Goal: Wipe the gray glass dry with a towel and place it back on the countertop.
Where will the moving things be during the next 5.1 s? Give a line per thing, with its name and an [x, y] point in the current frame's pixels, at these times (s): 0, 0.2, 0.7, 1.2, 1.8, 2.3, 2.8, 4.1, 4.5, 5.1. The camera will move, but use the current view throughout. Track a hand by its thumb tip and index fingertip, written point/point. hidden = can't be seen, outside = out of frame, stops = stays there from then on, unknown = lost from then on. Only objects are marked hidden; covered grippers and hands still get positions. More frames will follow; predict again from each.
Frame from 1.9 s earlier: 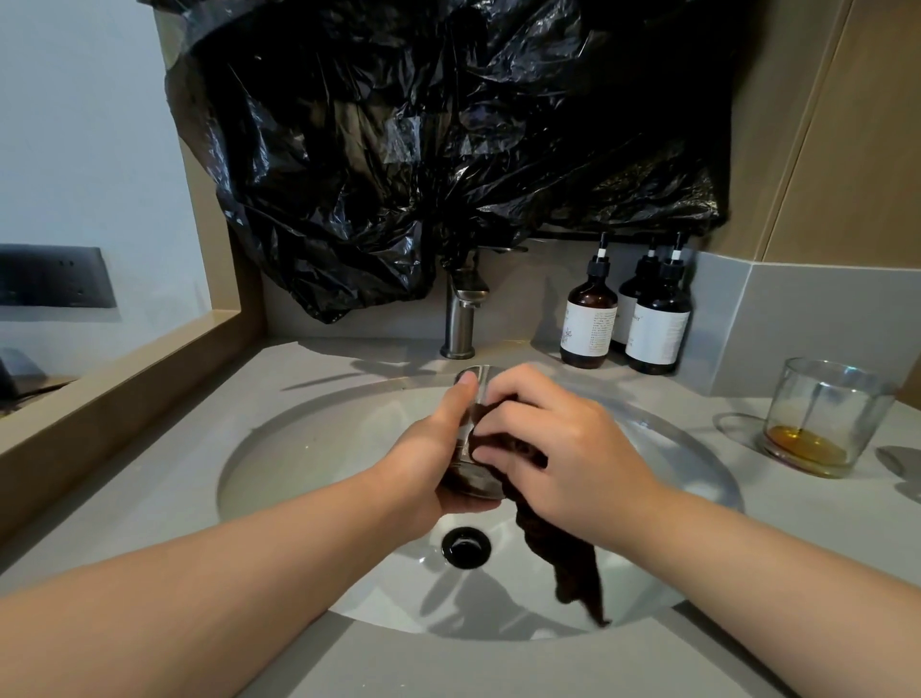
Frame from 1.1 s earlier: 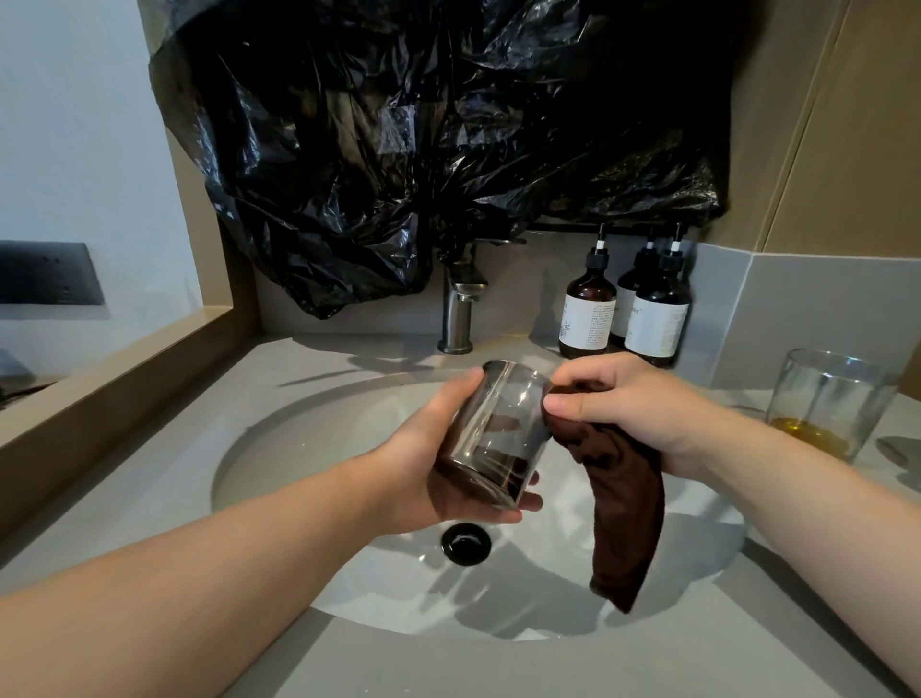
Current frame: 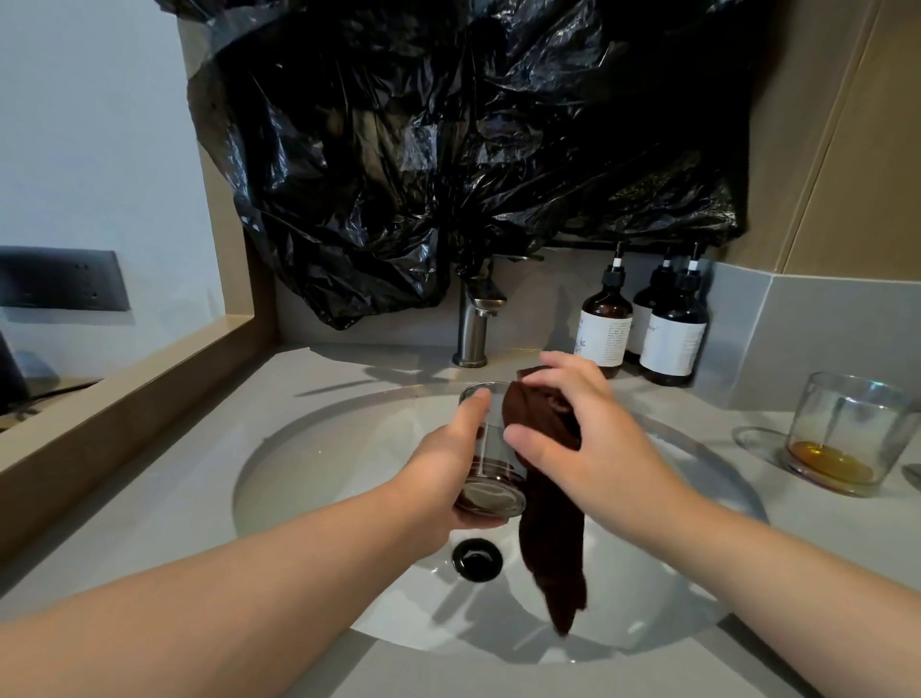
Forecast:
gray tinted glass: [492, 452] [495, 454] [496, 460] [485, 437] [509, 453] [525, 461] [515, 457] [496, 429] [511, 447] [514, 459]
dark brown towel: [551, 507] [552, 529] [564, 535] [585, 540] [627, 537] [632, 540] [608, 461] [596, 534] [614, 536] [609, 538]
left hand: [489, 393]/[516, 444] [487, 390]/[516, 441] [487, 390]/[518, 444] [460, 376]/[502, 425] [500, 388]/[544, 460] [540, 401]/[525, 388] [509, 388]/[513, 424] [472, 370]/[510, 415] [496, 388]/[548, 457] [515, 391]/[523, 443]
right hand: [503, 427]/[512, 385] [517, 431]/[508, 404] [496, 465]/[494, 437] [527, 475]/[525, 453] [557, 439]/[550, 439] [552, 434]/[552, 441] [565, 375]/[596, 332] [539, 448]/[543, 443] [558, 452]/[546, 451] [531, 433]/[524, 405]

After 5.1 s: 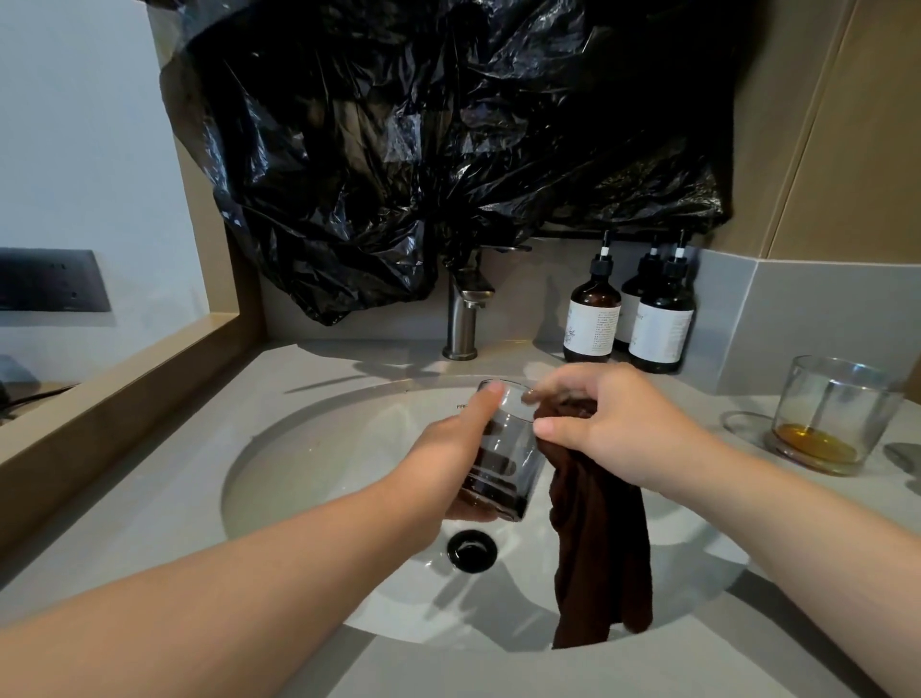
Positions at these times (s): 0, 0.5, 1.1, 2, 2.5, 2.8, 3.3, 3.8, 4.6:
gray tinted glass: [505, 450] [478, 446] [500, 438] [516, 378] [491, 410] [522, 461] [512, 461] [518, 461] [522, 459]
dark brown towel: [600, 525] [552, 546] [597, 494] [577, 513] [588, 494] [596, 478] [588, 497] [590, 527] [607, 489]
left hand: [504, 382]/[513, 434] [473, 377]/[502, 441] [481, 372]/[510, 430] [544, 454]/[509, 366] [532, 420]/[492, 373] [555, 494]/[527, 432] [547, 486]/[512, 435] [558, 484]/[523, 431] [563, 466]/[525, 419]
right hand: [521, 423]/[513, 396] [487, 459]/[498, 446] [553, 404]/[543, 369] [566, 406]/[563, 407] [549, 395]/[560, 397] [532, 405]/[545, 395] [542, 430]/[523, 415] [551, 431]/[551, 424] [563, 395]/[548, 366]

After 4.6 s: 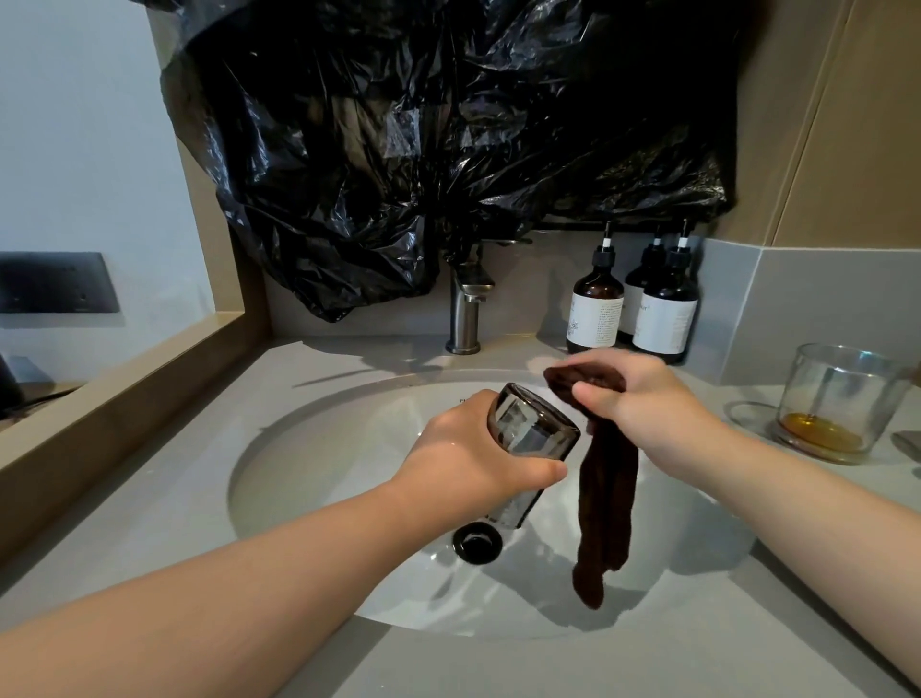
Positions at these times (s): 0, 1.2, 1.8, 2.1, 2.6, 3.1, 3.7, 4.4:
gray tinted glass: [522, 450] [483, 418] [539, 414] [548, 431] [525, 419] [546, 447] [536, 416] [537, 413]
dark brown towel: [607, 479] [606, 544] [656, 511] [667, 520] [609, 432] [602, 526] [627, 486] [614, 502]
left hand: [563, 457]/[526, 411] [483, 367]/[501, 411] [530, 385]/[493, 346] [554, 504]/[534, 348] [540, 472]/[509, 385] [545, 494]/[541, 393] [541, 464]/[525, 365] [530, 456]/[525, 356]
right hand: [563, 386]/[548, 358] [510, 412]/[528, 421] [575, 396]/[586, 423] [573, 412]/[589, 439] [608, 328]/[584, 354] [572, 477]/[525, 456] [576, 421]/[543, 404] [575, 413]/[536, 400]

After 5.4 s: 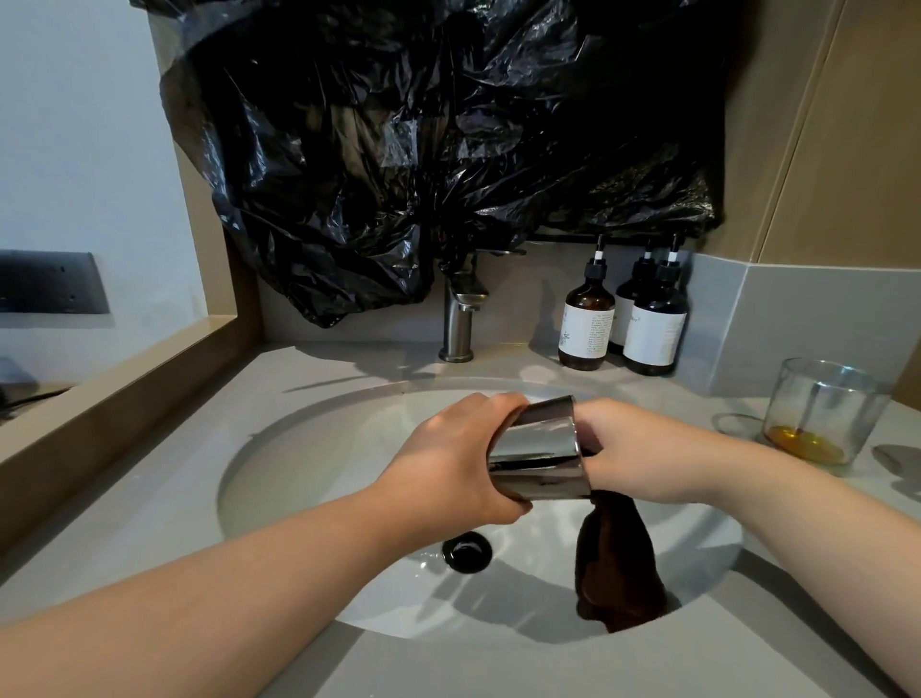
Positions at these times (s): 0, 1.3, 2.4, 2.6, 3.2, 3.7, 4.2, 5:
gray tinted glass: [535, 452] [525, 423] [516, 416] [535, 438] [512, 451] [501, 427] [490, 402] [513, 421]
dark brown towel: [616, 550] [607, 493] [610, 494] [590, 532] [522, 414] [582, 506] [583, 484] [625, 456]
left hand: [532, 498]/[539, 401] [536, 479]/[522, 387] [492, 445]/[500, 349] [490, 465]/[520, 377] [501, 480]/[488, 410] [520, 469]/[491, 432] [510, 410]/[511, 418] [537, 474]/[517, 381]
right hand: [542, 472]/[517, 463] [550, 415]/[542, 400] [602, 411]/[565, 397] [563, 446]/[523, 426] [541, 444]/[501, 424] [573, 409]/[535, 394] [579, 395]/[559, 369] [569, 387]/[565, 367]

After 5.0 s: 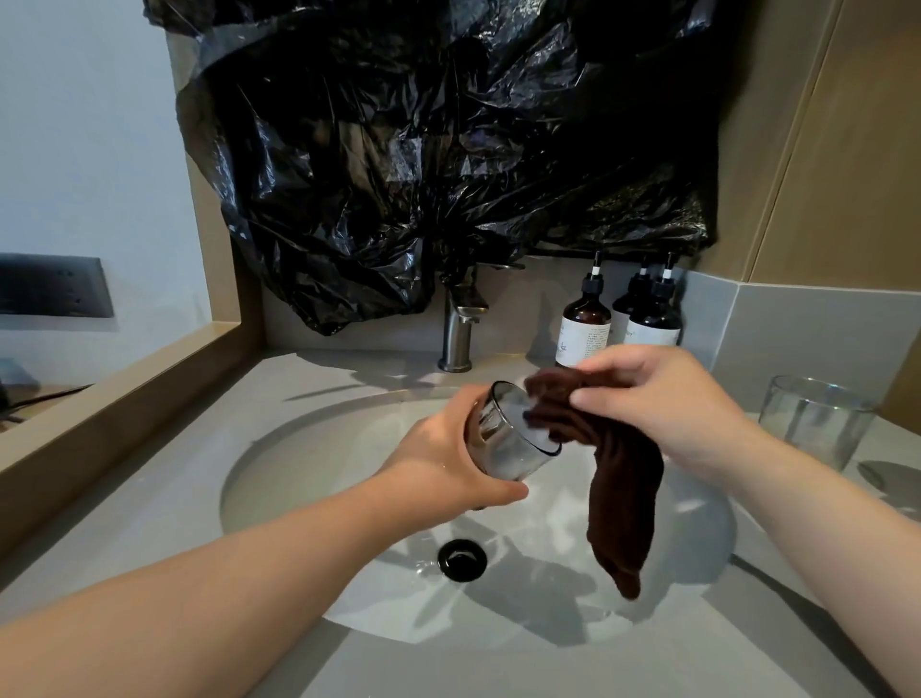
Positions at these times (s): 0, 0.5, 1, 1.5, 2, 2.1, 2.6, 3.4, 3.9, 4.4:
gray tinted glass: [509, 432] [509, 439] [520, 439] [550, 474] [537, 463] [537, 460] [526, 443] outside outside outside
dark brown towel: [617, 468] [553, 506] [551, 534] [611, 518] [602, 555] [600, 554] [651, 489] outside outside outside
left hand: [532, 484]/[515, 393] [526, 492]/[522, 395] [528, 478]/[530, 385] [542, 527]/[558, 422] [537, 499]/[549, 403] [534, 498]/[543, 403] [537, 487]/[516, 399] [903, 513]/[819, 433] outside/[861, 455] [898, 522]/[832, 470]
right hand: [564, 400]/[561, 380] [530, 431]/[552, 398] [520, 423]/[533, 459] [540, 443]/[549, 395] [520, 474]/[533, 487] [521, 471]/[533, 482] [610, 415]/[573, 398] outside outside outside

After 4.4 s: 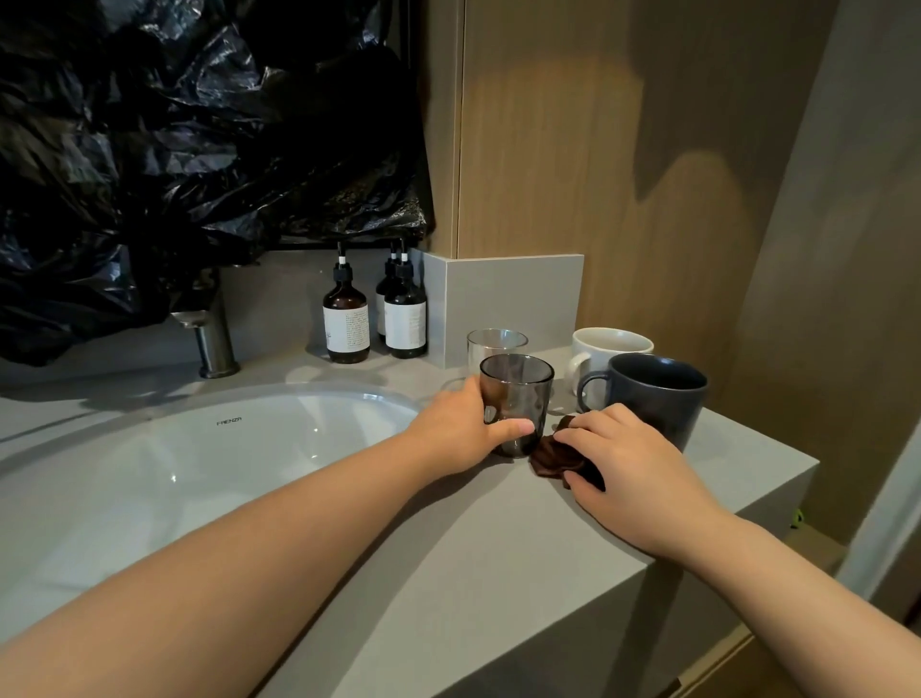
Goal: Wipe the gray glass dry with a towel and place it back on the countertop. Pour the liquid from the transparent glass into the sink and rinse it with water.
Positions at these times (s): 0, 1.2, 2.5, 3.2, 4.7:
dark brown towel: [558, 453] [597, 457] hidden hidden hidden
clear transparent glass: [494, 348] [332, 381] [173, 444] [146, 462] [212, 405]
left hand: [528, 419]/[504, 393] [353, 399]/[333, 350] [138, 453]/[214, 401] [173, 467]/[142, 429] [226, 423]/[182, 379]
right hand: [556, 466]/[539, 431] [384, 422]/[399, 432] [235, 260]/[237, 255] [243, 253]/[236, 253] [215, 376]/[238, 386]

